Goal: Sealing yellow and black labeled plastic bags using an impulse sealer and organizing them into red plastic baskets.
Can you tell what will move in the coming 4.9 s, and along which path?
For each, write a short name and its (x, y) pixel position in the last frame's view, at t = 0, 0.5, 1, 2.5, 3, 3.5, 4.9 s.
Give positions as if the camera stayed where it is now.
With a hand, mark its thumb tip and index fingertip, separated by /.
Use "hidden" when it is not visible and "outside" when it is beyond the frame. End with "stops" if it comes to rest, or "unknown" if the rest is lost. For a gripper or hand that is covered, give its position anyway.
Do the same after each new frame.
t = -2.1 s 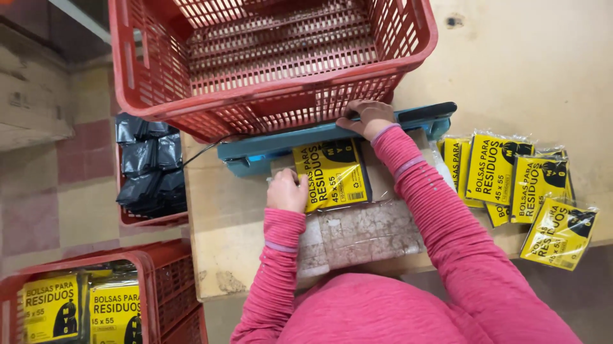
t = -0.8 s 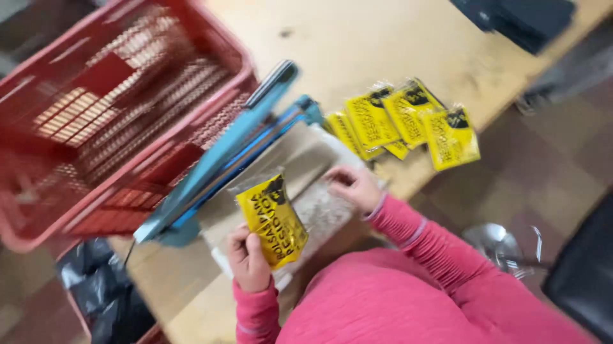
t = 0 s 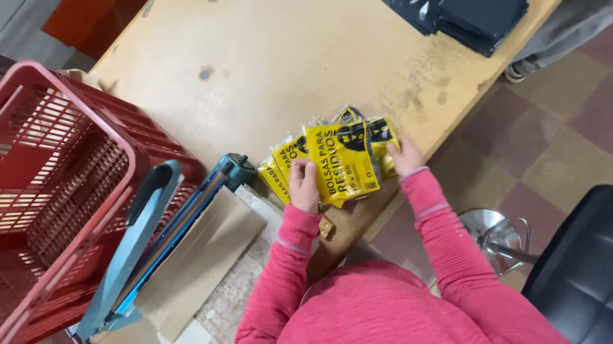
yellow trash bag packet: (343, 161) (333, 182) (322, 177) hidden hidden hidden hidden
stack of yellow trash bag packets: (330, 153) (323, 169) (318, 166) (339, 119) (347, 125) (372, 114) (108, 238)
left hand: (312, 164)/(312, 166) (304, 181)/(270, 188) (304, 163)/(304, 160) (330, 139)/(308, 101) (336, 144)/(320, 109) (332, 151)/(316, 116) outside
right hand: (389, 144)/(393, 141) (352, 171)/(382, 140) (338, 163)/(358, 149) (356, 124)/(366, 94) (368, 118)/(361, 107) (332, 122)/(314, 112) (106, 243)/(115, 236)

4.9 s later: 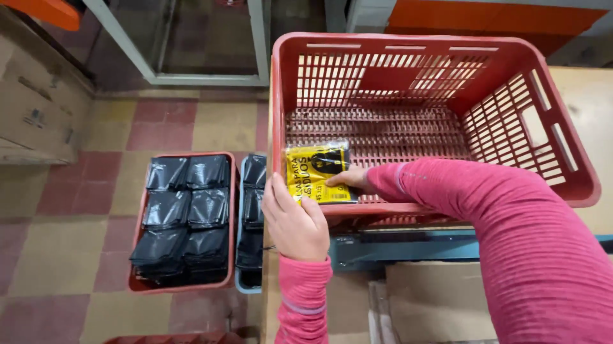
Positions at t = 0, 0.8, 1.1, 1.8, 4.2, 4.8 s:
stack of yellow trash bag packets: (318, 174) (325, 150) stops
left hand: (303, 195)/(272, 170) (309, 231)/(294, 241) outside outside outside outside
right hand: (325, 180)/(324, 178) outside outside outside unknown

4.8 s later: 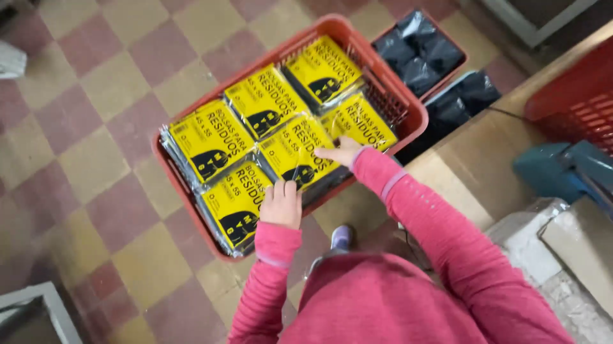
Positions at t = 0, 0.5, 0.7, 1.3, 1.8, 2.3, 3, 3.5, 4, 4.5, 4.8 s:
stack of yellow trash bag packets: (298, 153) (296, 173) (325, 171) (452, 219) (465, 209) stops
yellow trash bag packet: hidden hidden hidden hidden (464, 206) (509, 224) outside outside (609, 295) outside outside
left hand: (300, 196)/(292, 188) (301, 213)/(285, 205) (297, 197)/(275, 171) (434, 235)/(424, 232) (458, 193)/(443, 176) (491, 223)/(496, 210) outside outside outside/(605, 231) (572, 280)/(587, 249) (569, 286)/(591, 253)
right hand: (316, 160)/(325, 155) (315, 176)/(318, 162) (349, 169)/(337, 146) (456, 187)/(456, 183) (456, 240)/(475, 225) (560, 278)/(590, 263) outside outside outside outside outside

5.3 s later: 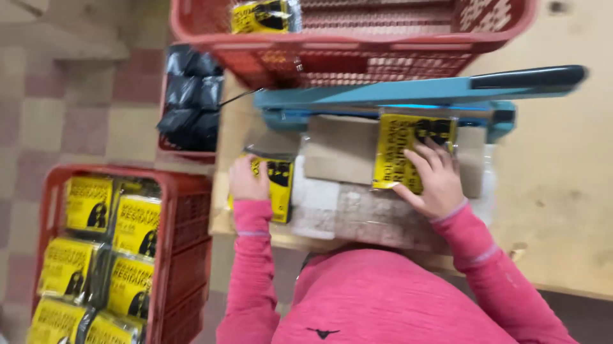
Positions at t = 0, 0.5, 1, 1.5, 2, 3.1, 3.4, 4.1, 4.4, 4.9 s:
blue impulse sealer: (397, 100) (397, 100) (397, 100) (397, 100) (397, 100) (381, 102) (370, 108) (373, 112) (363, 101) (359, 109)
yellow trash bag packet: (415, 153) (410, 167) (410, 167) (410, 167) (405, 158) (406, 153) stops
yellow trash bag packet: (263, 186) (274, 194) (251, 194) (341, 174) (330, 166) (325, 149) (325, 149) (331, 154) (325, 139) (322, 152)
left hand: (269, 164)/(258, 157) (240, 169)/(236, 169) (217, 215)/(209, 214) (312, 136)/(303, 132) (360, 188)/(347, 155) (407, 192)/(406, 149) (409, 186)/(407, 144) (361, 193)/(349, 161) (342, 171)/(327, 141) (328, 179)/(315, 154)
right hand: (391, 188)/(403, 152) (306, 226)/(304, 215) (272, 182)/(273, 159) (373, 152)/(376, 144) (366, 189)/(381, 146) (428, 77)/(445, 67) (421, 89)/(433, 83) (419, 83)/(440, 81) (413, 87)/(429, 80) (409, 99)/(423, 89)

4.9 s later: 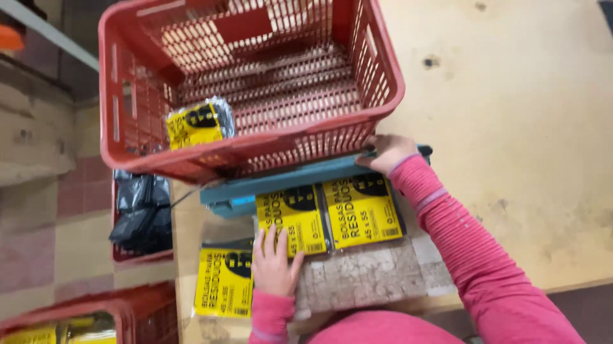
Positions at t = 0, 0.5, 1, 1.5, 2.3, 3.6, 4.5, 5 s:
yellow trash bag packet: (362, 210) (362, 210) (362, 210) (362, 211) (316, 248) (484, 220) stops
yellow trash bag packet: (290, 222) (291, 224) (294, 213) (303, 215) (304, 245) (483, 218) stops
yellow trash bag packet: (225, 280) (225, 280) (225, 280) (225, 280) (225, 280) (227, 285) outside outside
yellow trash bag packet: hidden hidden hidden hidden hidden hidden (229, 277) (217, 287)
left hand: (302, 251)/(284, 229) (286, 250)/(258, 238) (289, 224)/(258, 221) (289, 223)/(272, 215) (283, 244)/(269, 235) (213, 273)/(185, 271) outside outside
right hand: (359, 159)/(368, 146) (357, 164)/(366, 151) (372, 145)/(371, 140) (372, 207)/(390, 189) (339, 240)/(344, 214) (508, 219)/(511, 207) (241, 249)/(242, 243) (223, 261)/(228, 255)

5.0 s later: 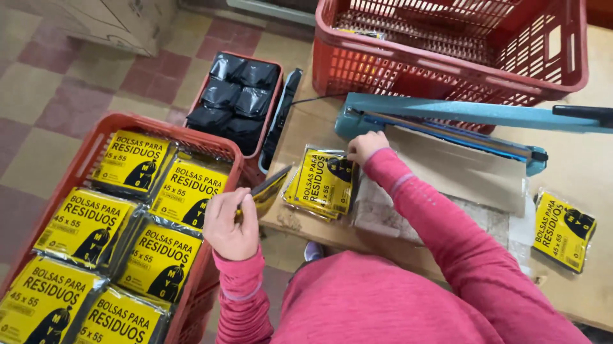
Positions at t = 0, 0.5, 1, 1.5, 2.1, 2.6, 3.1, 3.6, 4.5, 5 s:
blue impulse sealer: (455, 122) (455, 122) (455, 122) (455, 122) (455, 122) (455, 122) (446, 131) (435, 136) (437, 134) (462, 124)
yellow trash bag packet: (265, 191) (335, 186) (411, 179) (428, 164) (421, 155) (425, 150) (414, 153) (419, 153) (430, 145) (418, 154)
yellow trash bag packet: (326, 180) (367, 175) (460, 198) (484, 178) (484, 174) (502, 163) stops
left hand: (243, 194)/(242, 188) (310, 185)/(312, 175) (401, 142)/(400, 142) (424, 150)/(416, 128) (448, 176)/(442, 144) (461, 183)/(460, 148) (464, 185)/(461, 153) (469, 183)/(466, 155) (459, 182)/(460, 160) (411, 161)/(394, 134)
right hand: (349, 158)/(353, 156) (412, 177)/(415, 167) (498, 168)/(504, 158) (508, 165)/(533, 147) (473, 185)/(490, 158) (517, 168)/(530, 152) (522, 112)/(530, 114) (508, 131)/(507, 125) (512, 128)/(514, 121) (592, 114)/(585, 111)

